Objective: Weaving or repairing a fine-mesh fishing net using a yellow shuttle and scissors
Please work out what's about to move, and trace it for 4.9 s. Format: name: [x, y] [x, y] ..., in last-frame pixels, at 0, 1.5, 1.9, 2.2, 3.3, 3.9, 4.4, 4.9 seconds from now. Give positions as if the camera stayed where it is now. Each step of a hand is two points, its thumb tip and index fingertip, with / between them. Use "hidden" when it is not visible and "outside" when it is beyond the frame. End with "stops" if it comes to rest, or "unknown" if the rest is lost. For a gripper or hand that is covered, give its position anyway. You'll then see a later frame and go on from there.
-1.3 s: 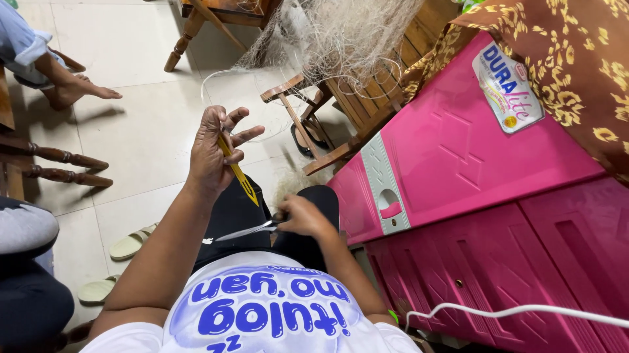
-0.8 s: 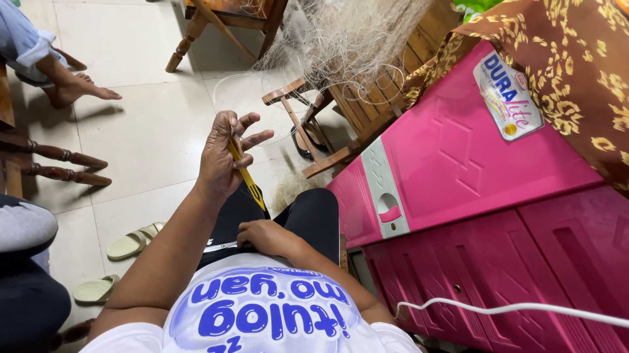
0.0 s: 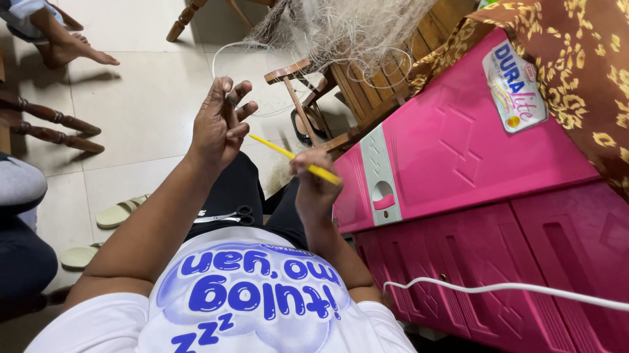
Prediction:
yellow netting shuttle: [294, 158] [289, 116] [302, 116] [322, 118] [302, 118] [315, 131] [318, 134] [319, 140]
fine-mesh fishing net: [334, 27] [341, 21] [340, 22] [345, 25] [352, 22] stops
left hand: [215, 82]/[225, 92] [253, 107]/[215, 97] [247, 106]/[213, 98] [254, 110]/[219, 102] [255, 108]/[230, 104] [262, 107]/[236, 98] [270, 105]/[236, 94] [273, 108]/[237, 97]
right hand: [300, 160]/[296, 161] [297, 114]/[292, 109] [331, 108]/[315, 99] [352, 111]/[341, 105] [291, 111]/[287, 117] [289, 114]/[290, 113] [290, 118]/[288, 118] [293, 124]/[290, 124]

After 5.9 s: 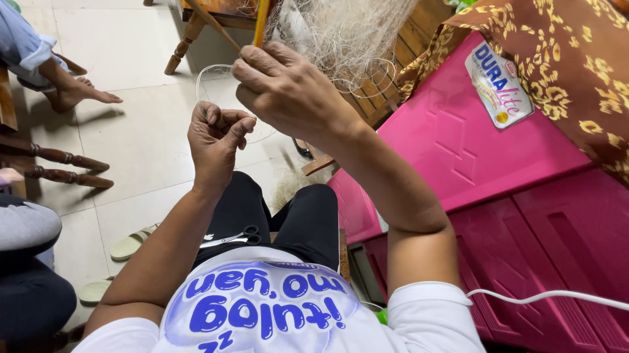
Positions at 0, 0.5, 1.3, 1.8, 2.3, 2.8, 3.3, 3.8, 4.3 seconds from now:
yellow netting shuttle: [259, 34] [252, 45] [257, 80] [246, 161] [226, 194] [220, 186] [307, 139] [264, 177] [218, 208]
fine-mesh fishing net: [339, 34] [339, 34] [337, 38] [331, 40] [328, 44] stops
left hand: [252, 121]/[214, 123] [252, 123]/[216, 123] [249, 117]/[222, 122] [249, 123]/[217, 128] [249, 125]/[216, 132] [255, 130]/[227, 136] [252, 122]/[222, 130] [260, 129]/[230, 137] [257, 131]/[232, 140]
right hand: [246, 77]/[255, 90] [250, 92]/[255, 99] [262, 119]/[248, 124] [229, 196]/[233, 202] [207, 238]/[203, 239] [183, 228]/[180, 220] [288, 130]/[291, 123] [254, 174]/[246, 172] [197, 213]/[178, 215]

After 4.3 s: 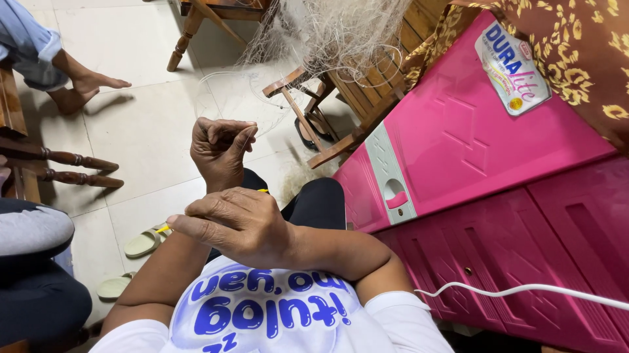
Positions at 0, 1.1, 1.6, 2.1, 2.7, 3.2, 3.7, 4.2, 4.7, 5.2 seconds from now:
yellow netting shuttle: [212, 211] [302, 130] [297, 127] [280, 129] [209, 201] [215, 207] [268, 200] [313, 194] [284, 148] [217, 186]
left hand: [254, 126]/[230, 137] [254, 129]/[225, 134] [256, 132]/[231, 133] [261, 135]/[233, 135] [263, 135]/[230, 137] [266, 137]/[234, 150] [242, 122]/[214, 135] [239, 116]/[215, 134] [258, 125]/[233, 141] [264, 128]/[237, 146]
right hand: [191, 217]/[171, 220] [274, 127]/[268, 120] [268, 127]/[268, 123] [260, 128]/[258, 119] [186, 232]/[181, 226] [178, 233]/[178, 225] [247, 218]/[227, 198] [292, 183]/[290, 161] [278, 148]/[266, 142] [197, 189]/[181, 190]

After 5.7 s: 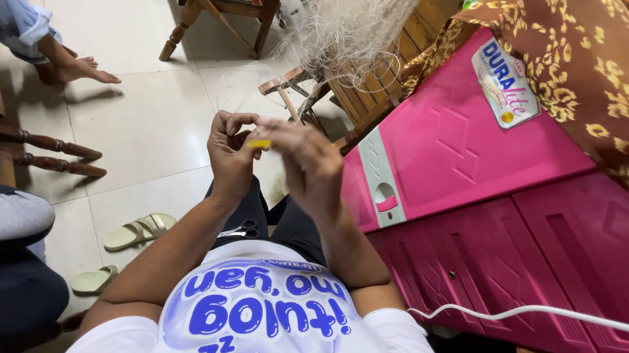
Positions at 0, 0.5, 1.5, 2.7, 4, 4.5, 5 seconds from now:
yellow netting shuttle: [270, 145] [319, 137] [305, 132] [322, 175] [300, 163] [267, 191] [297, 163]
fine-mesh fishing net: [346, 35] [346, 33] [352, 30] [349, 38] [348, 48] stops
left hand: [261, 126]/[237, 135] [261, 127]/[230, 134] [267, 134]/[237, 136] [266, 126]/[236, 132] [261, 139]/[239, 141] [274, 144]/[242, 140] [263, 135]/[240, 142]
right hand: [279, 144]/[257, 137] [300, 132]/[291, 128] [287, 127]/[278, 127] [316, 182]/[319, 170] [290, 154]/[286, 143] [262, 191]/[254, 183] [293, 158]/[292, 153]

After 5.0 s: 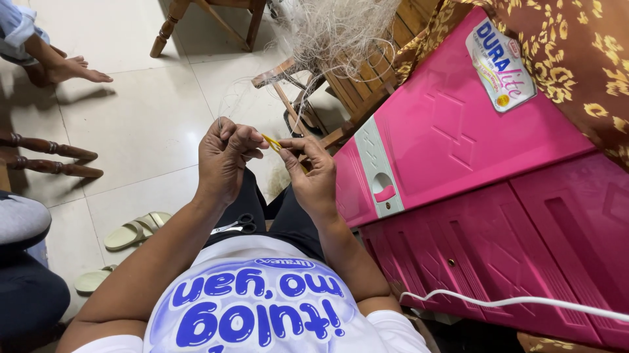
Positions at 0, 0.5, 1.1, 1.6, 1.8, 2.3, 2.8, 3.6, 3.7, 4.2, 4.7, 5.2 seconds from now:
yellow netting shuttle: [286, 154] [272, 195] [280, 149] [285, 146] [287, 148] [285, 145] [268, 136] [499, 158] [508, 157] [322, 93] [281, 108] [153, 277]
left hand: [250, 127]/[228, 135] [268, 135]/[235, 130] [253, 127]/[228, 132] [242, 120]/[227, 131] [243, 120]/[229, 131] [243, 119]/[236, 132] [237, 120]/[247, 135] [235, 116]/[213, 126] [235, 116]/[213, 124] [230, 127]/[223, 135] [208, 125]/[223, 135] [223, 122]/[238, 126]
right hand: [281, 149]/[280, 144] [274, 190]/[271, 192] [285, 151]/[283, 149] [281, 141]/[279, 137] [281, 143]/[281, 140] [279, 141]/[278, 137] [261, 136]/[260, 123] [495, 152]/[513, 155] [504, 152]/[541, 156] [288, 85]/[290, 91] [251, 110]/[248, 111] [156, 286]/[131, 290]

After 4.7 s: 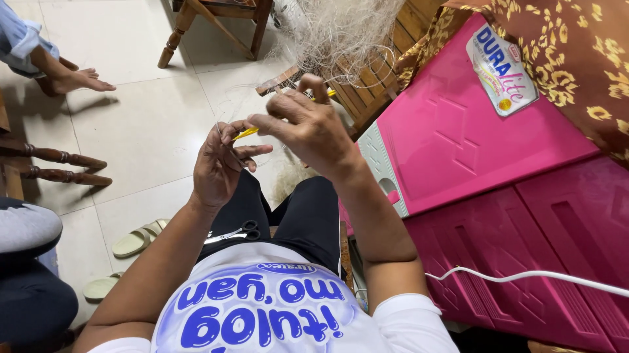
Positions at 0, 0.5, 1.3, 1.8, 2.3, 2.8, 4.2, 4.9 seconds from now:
yellow netting shuttle: [282, 116] [158, 281] [207, 217] [303, 133] [284, 133] [291, 133] [239, 203] [230, 195]
left hand: [212, 133]/[227, 142] [227, 130]/[241, 133] [245, 125]/[223, 140] [242, 128]/[224, 148] [251, 133]/[235, 153] [242, 132]/[224, 153] [259, 138]/[232, 147] [267, 135]/[234, 147]
right hand: [252, 118]/[249, 119] [161, 291]/[137, 294] [209, 211]/[194, 212] [280, 128]/[283, 126] [262, 136]/[263, 125] [272, 137]/[279, 130] [213, 203]/[194, 171] [190, 197]/[183, 154]

